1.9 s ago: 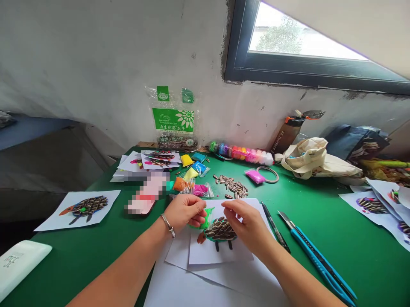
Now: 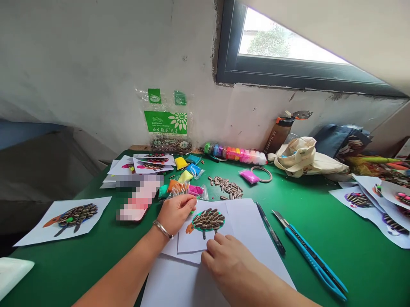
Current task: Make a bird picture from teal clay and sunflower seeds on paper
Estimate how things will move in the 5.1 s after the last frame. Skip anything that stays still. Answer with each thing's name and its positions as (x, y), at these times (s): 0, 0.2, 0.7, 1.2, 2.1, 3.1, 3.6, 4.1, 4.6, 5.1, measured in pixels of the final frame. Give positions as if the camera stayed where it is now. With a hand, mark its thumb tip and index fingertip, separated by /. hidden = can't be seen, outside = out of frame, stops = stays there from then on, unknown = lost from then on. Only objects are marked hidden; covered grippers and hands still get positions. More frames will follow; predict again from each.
paper with seed and clay bird picture: (208, 223) (211, 227) (218, 246) stops
blank white half sheet of paper: (186, 257) (177, 256) (184, 271) stops
left hand: (197, 200)/(198, 202) (198, 201)/(199, 202) (212, 206)/(209, 214) (220, 216)/(219, 232) (219, 221)/(217, 230) (218, 218)/(218, 231) (218, 219)/(216, 232) (218, 218)/(217, 231) (218, 221)/(216, 231) (218, 223)/(216, 231)
right hand: (211, 271)/(211, 268) (220, 274)/(220, 274) (222, 232)/(219, 231) (218, 223)/(216, 229) (219, 225)/(216, 228) (220, 223)/(215, 228) (219, 224)/(214, 229) (220, 224)/(216, 231) (220, 228)/(217, 233) (219, 226)/(217, 234)

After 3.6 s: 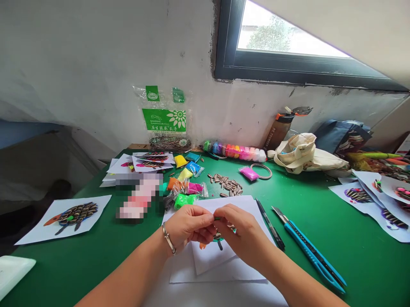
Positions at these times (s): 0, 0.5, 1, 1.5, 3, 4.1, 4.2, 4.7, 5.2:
small green clay ball: (216, 219) hidden hidden hidden hidden (223, 209) (225, 204) (229, 200) (231, 204)
left hand: (217, 215)/(215, 228) (217, 215)/(216, 227) (217, 217)/(215, 227) (217, 219)/(215, 228) (219, 221)/(214, 226) (217, 217)/(211, 220) (216, 215)/(213, 216) (216, 214)/(210, 219) (215, 214)/(209, 220)
right hand: (218, 221)/(214, 225) (219, 220)/(215, 227) (219, 224)/(216, 229) (218, 223)/(216, 231) (218, 223)/(217, 230) (227, 212)/(221, 211) (230, 209)/(223, 206) (229, 202)/(228, 204) (229, 206)/(228, 207)

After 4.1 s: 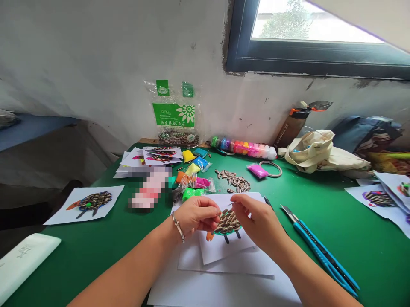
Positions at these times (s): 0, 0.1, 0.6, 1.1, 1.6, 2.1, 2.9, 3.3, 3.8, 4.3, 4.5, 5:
small green clay ball: (231, 203) (234, 198) (239, 194) (240, 199) (242, 202) (243, 206) (240, 216) (241, 215) (239, 215) (237, 215) (239, 220) (239, 220)
right hand: (235, 206)/(229, 205) (238, 203)/(231, 201) (238, 197)/(236, 199) (237, 201)/(236, 202) (237, 203)/(232, 201) (245, 209)/(238, 204) (241, 215)/(238, 218) (245, 215)/(238, 215) (244, 217)/(236, 218) (243, 216)/(234, 214) (246, 214)/(238, 212) (251, 211)/(244, 208)

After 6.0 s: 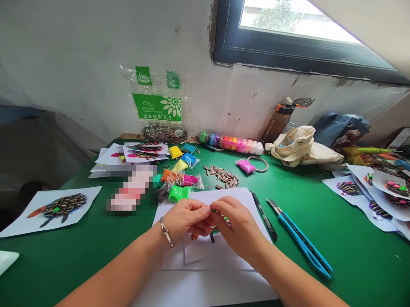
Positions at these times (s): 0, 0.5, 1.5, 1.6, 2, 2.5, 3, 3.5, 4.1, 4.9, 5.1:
small green clay ball: hidden (211, 210) (215, 206) (217, 205) (220, 199) (223, 195) (219, 201) (218, 203) (217, 210) (213, 211) (212, 212)
left hand: (215, 207)/(212, 223) (215, 208)/(211, 223) (216, 211)/(210, 215) (215, 210)/(207, 218) (213, 209)/(210, 208) (211, 205)/(206, 210) (212, 207)/(205, 211) (209, 202)/(206, 206) (209, 202)/(205, 206) (209, 204)/(205, 206) (212, 208)/(208, 212)
right hand: (215, 211)/(210, 216) (215, 212)/(210, 218) (219, 209)/(215, 218) (219, 210)/(218, 216) (226, 203)/(219, 201) (227, 201)/(222, 199) (223, 206)/(216, 204) (222, 208)/(215, 205) (221, 209)/(217, 215) (220, 211)/(213, 217) (222, 211)/(211, 215)

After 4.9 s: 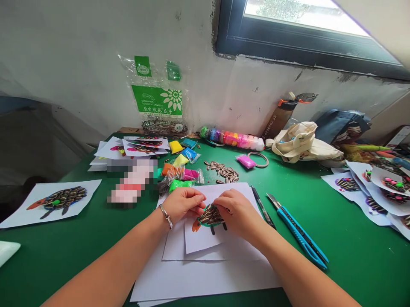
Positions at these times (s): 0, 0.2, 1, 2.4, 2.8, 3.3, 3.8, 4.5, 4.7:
left hand: (210, 197)/(206, 200) (213, 201)/(208, 205) (212, 211)/(218, 218) (211, 210)/(216, 217) (211, 210)/(213, 219) (211, 212)/(211, 220) (211, 210)/(213, 216) (210, 211)/(216, 216) (211, 211)/(215, 218)

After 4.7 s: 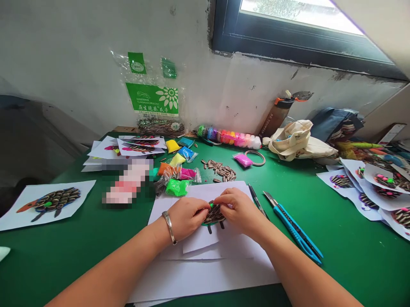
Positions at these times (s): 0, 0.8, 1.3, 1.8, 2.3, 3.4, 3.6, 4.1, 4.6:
left hand: (208, 210)/(212, 217) (213, 197)/(211, 197) (218, 203)/(218, 199) (217, 199)/(214, 215) (205, 209)/(207, 217) (205, 219)/(211, 219) (205, 219)/(211, 219) (201, 212)/(205, 213) (202, 212)/(201, 219)
right hand: (224, 206)/(211, 207) (217, 203)/(208, 202) (212, 203)/(207, 206) (214, 204)/(208, 208) (219, 203)/(215, 209) (215, 214)/(214, 219) (214, 212)/(215, 218) (218, 211)/(218, 221) (218, 214)/(214, 224)

